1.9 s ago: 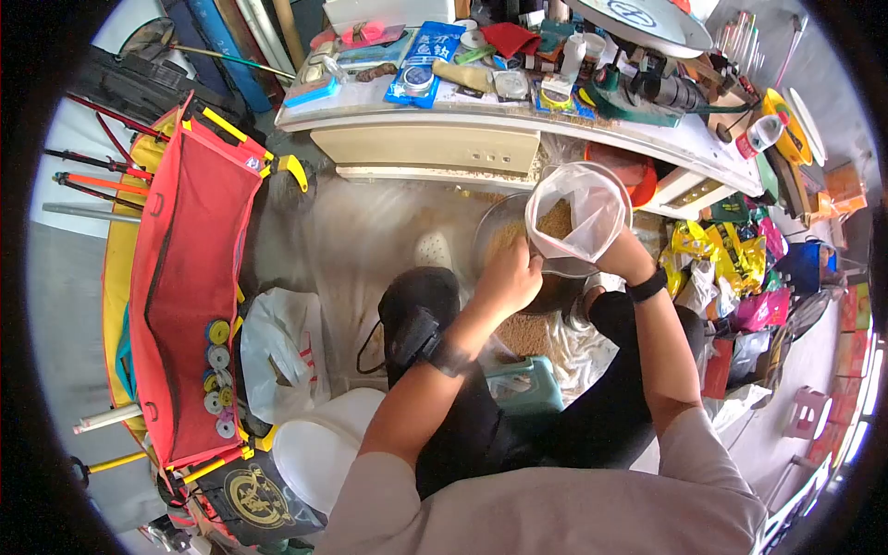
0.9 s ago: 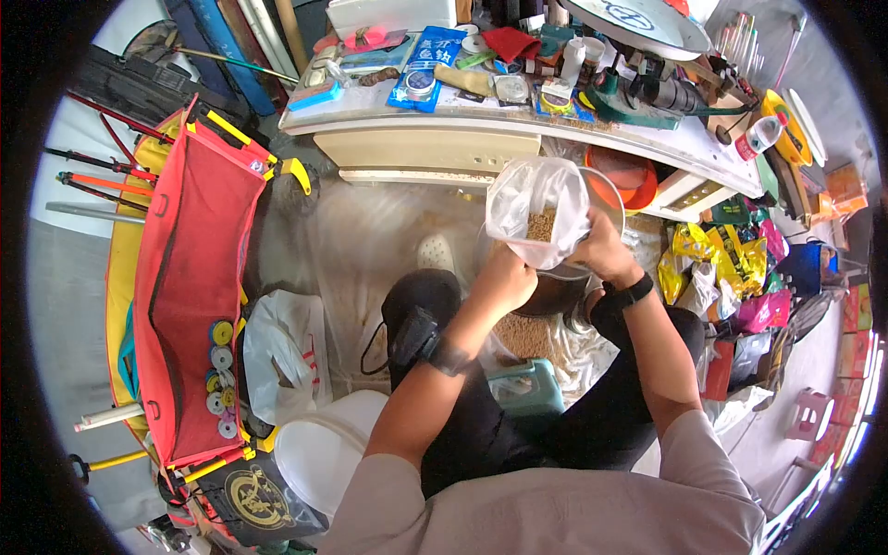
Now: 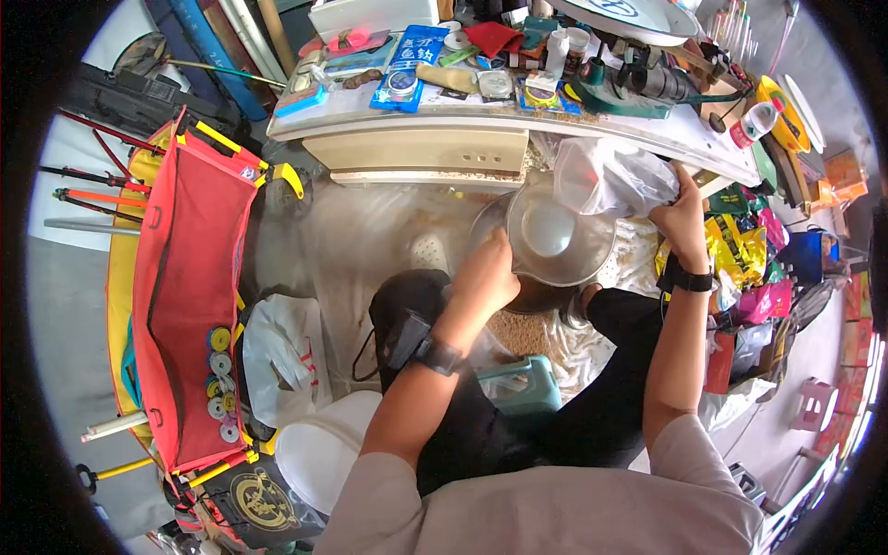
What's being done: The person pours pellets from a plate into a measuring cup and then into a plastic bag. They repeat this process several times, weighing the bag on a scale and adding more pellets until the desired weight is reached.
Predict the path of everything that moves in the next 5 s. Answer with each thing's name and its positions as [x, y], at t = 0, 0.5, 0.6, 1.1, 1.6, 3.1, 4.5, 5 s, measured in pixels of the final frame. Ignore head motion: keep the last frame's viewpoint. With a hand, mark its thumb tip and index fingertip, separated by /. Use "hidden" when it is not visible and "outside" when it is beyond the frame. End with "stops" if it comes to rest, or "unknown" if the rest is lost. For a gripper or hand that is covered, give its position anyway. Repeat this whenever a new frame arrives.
clear plastic zip bag: [613, 178] [604, 196] [594, 199] [578, 210] [568, 227] [589, 281] [600, 258] [580, 303]
clear plastic measuring cup: [558, 234] [560, 240] [560, 242] [562, 245] [563, 249] [579, 279] [565, 293] [571, 295]
left hand: [501, 269]/[498, 243] [505, 272]/[501, 256] [505, 272]/[501, 256] [507, 274]/[504, 253] [509, 277]/[506, 255] [518, 293]/[520, 283] [505, 303]/[505, 285] [505, 312]/[506, 295]
right hand: [650, 205]/[653, 166] [646, 209]/[646, 174] [644, 208]/[640, 174] [634, 203]/[627, 174] [621, 219]/[604, 188] [624, 275]/[630, 268] [645, 307]/[651, 289] [633, 333]/[624, 307]

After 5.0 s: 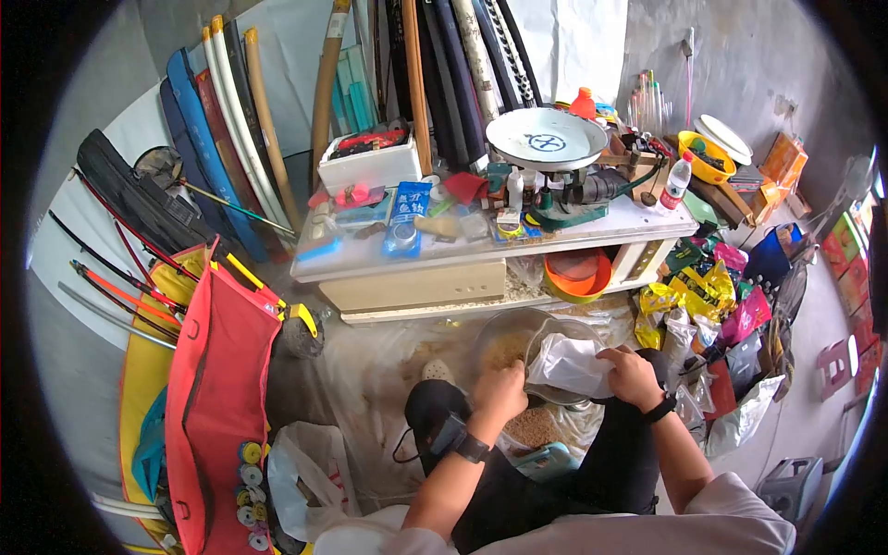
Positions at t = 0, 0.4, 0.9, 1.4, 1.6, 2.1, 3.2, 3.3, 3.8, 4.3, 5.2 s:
clear plastic zip bag: [570, 366] [570, 371] [557, 392] [571, 391] [628, 341] [594, 248] [564, 260] [562, 267] [560, 266] [560, 278] [546, 285]
clear plastic measuring cup: [562, 364] [561, 367] [550, 389] [535, 412] [534, 401] [521, 358] [507, 355] [509, 355] [514, 355] [517, 354] [522, 358]
left hand: [517, 389]/[514, 377] [510, 397]/[508, 385] [500, 420]/[497, 408] [494, 447]/[488, 436] [485, 450]/[478, 439] [477, 408]/[469, 397] [471, 394]/[464, 384] [472, 391]/[465, 381] [473, 390]/[469, 379] stops
right hand: [616, 373]/[603, 359] [617, 379]/[615, 368] [599, 400]/[600, 389] [619, 394]/[619, 386] [646, 359]/[642, 351] [638, 247]/[604, 245] [588, 269]/[578, 262] [585, 268]/[575, 259] [572, 261]/[571, 255] [573, 271]/[583, 270] [562, 286]/[555, 283]

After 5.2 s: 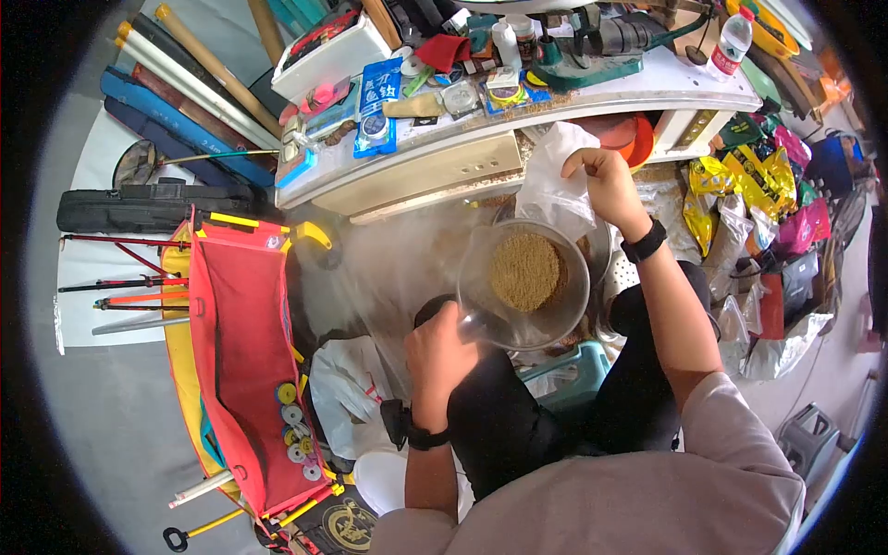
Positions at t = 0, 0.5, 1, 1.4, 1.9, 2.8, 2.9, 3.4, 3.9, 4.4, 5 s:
clear plastic zip bag: [555, 178] [529, 163] [497, 202] [497, 220] [499, 220] [507, 225] [506, 226] [509, 228] [511, 233] [513, 238] [520, 245]
clear plastic measuring cup: [523, 284] [529, 284] [536, 294] [539, 302] [539, 304] [540, 303] stops
right hand: [578, 179]/[568, 174] [557, 185]/[572, 175] [552, 217]/[516, 182] [526, 238]/[509, 213] [528, 238]/[515, 214] [532, 249]/[518, 210] [531, 251]/[516, 215] [535, 252]/[522, 219] [535, 253]/[524, 221] [536, 254]/[530, 246] [553, 254]/[529, 246]

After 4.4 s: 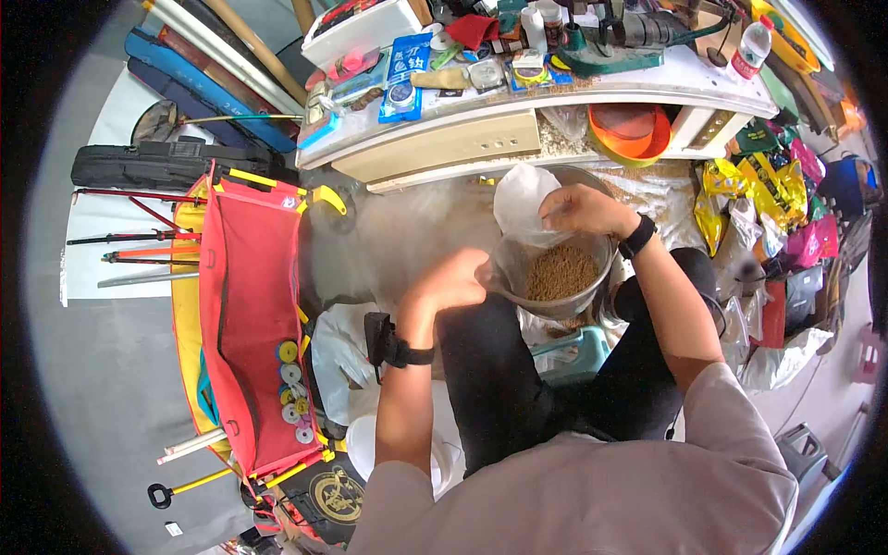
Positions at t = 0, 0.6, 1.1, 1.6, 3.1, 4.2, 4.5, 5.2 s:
clear plastic zip bag: [527, 205] [533, 214] [538, 210] [532, 214] [528, 235] [528, 240] [526, 239] [531, 231]
left hand: [475, 289]/[480, 279] [475, 290]/[477, 280] [476, 287]/[478, 280] [475, 285]/[473, 278] [465, 282]/[471, 278] [464, 278]/[472, 273] [464, 275]/[471, 270] [468, 265]/[471, 259]
right hand: [548, 223]/[544, 215] [565, 226]/[542, 216] [561, 223]/[550, 216] [572, 228]/[557, 222] [562, 231]/[536, 233] [555, 243]/[536, 240] [555, 240]/[534, 237] [553, 224]/[532, 221]

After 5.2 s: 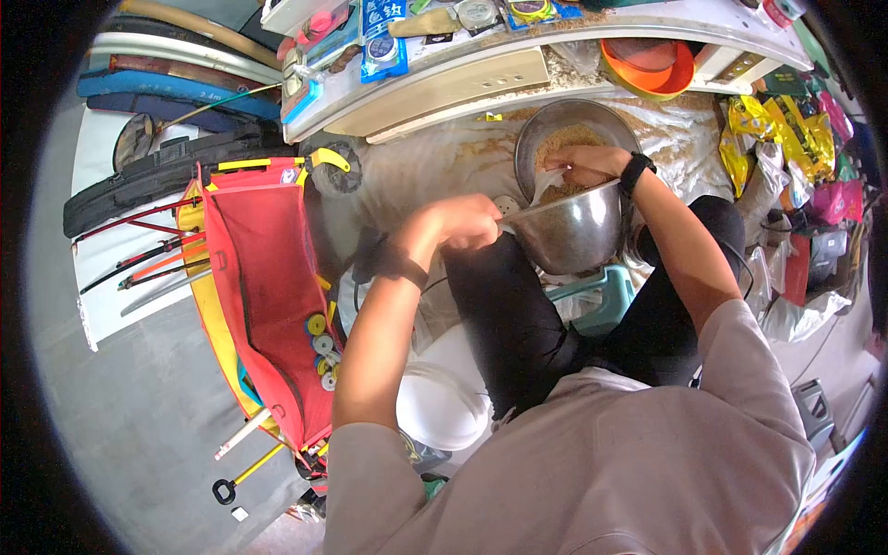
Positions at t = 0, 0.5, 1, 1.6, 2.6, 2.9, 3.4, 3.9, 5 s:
clear plastic zip bag: [547, 185] [553, 177] [561, 174] [562, 179] [575, 175] [572, 162] [588, 117] [638, 99] [598, 104]
clear plastic measuring cup: [566, 229] [571, 226] [576, 223] [581, 225] [582, 223] [577, 218] [554, 184] [542, 162] [562, 166]
left hand: [481, 241]/[484, 235] [481, 234]/[484, 227] [482, 232]/[483, 221] [484, 226]/[485, 221] [486, 226]/[486, 216] [488, 230]/[486, 224] [484, 241]/[477, 224] [492, 232]/[479, 214] [558, 174]/[536, 143]
right hand: [571, 176]/[548, 174] [568, 170]/[555, 171] [579, 171]/[565, 167] [580, 170]/[563, 164] [587, 170]/[580, 172] [586, 158]/[571, 153] [609, 118]/[598, 114] [673, 93]/[671, 87] [632, 98]/[630, 87]

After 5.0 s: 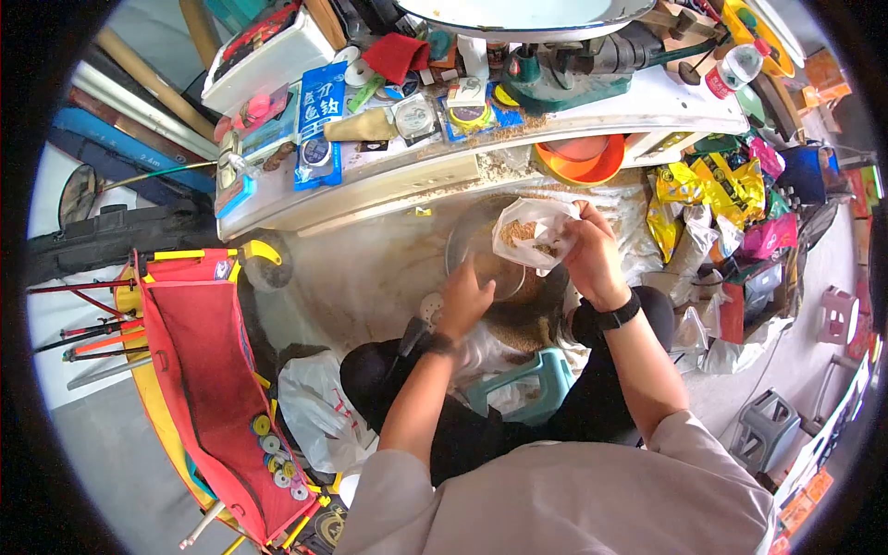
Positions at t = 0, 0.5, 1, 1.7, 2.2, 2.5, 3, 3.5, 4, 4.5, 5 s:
clear plastic zip bag: [536, 233] [517, 307] [524, 341] [561, 391] [637, 303] [633, 200] [645, 148] [642, 155] [623, 179] [591, 283] [568, 333]
clear plastic measuring cup: [493, 265] hidden hidden hidden [496, 272] [496, 272] [496, 272] [491, 278] [529, 256] [513, 315] [519, 349]
left hand: [491, 283]/[468, 253] [472, 310]/[480, 280] [477, 346]/[484, 315] [524, 428]/[539, 380] [474, 488]/[460, 389] [448, 306]/[443, 283] [459, 311]/[452, 294] [488, 333]/[482, 332] [503, 335]/[508, 321] [497, 411]/[503, 394] [503, 443]/[508, 425]
right hand: [570, 224]/[569, 213] [552, 292]/[560, 278] [566, 323]/[565, 303] [499, 420]/[520, 354] [605, 359]/[584, 299] [609, 280]/[592, 231] [619, 184]/[592, 177] [621, 206]/[603, 190] [626, 250]/[619, 205] [661, 290]/[656, 251] [630, 324]/[637, 273]

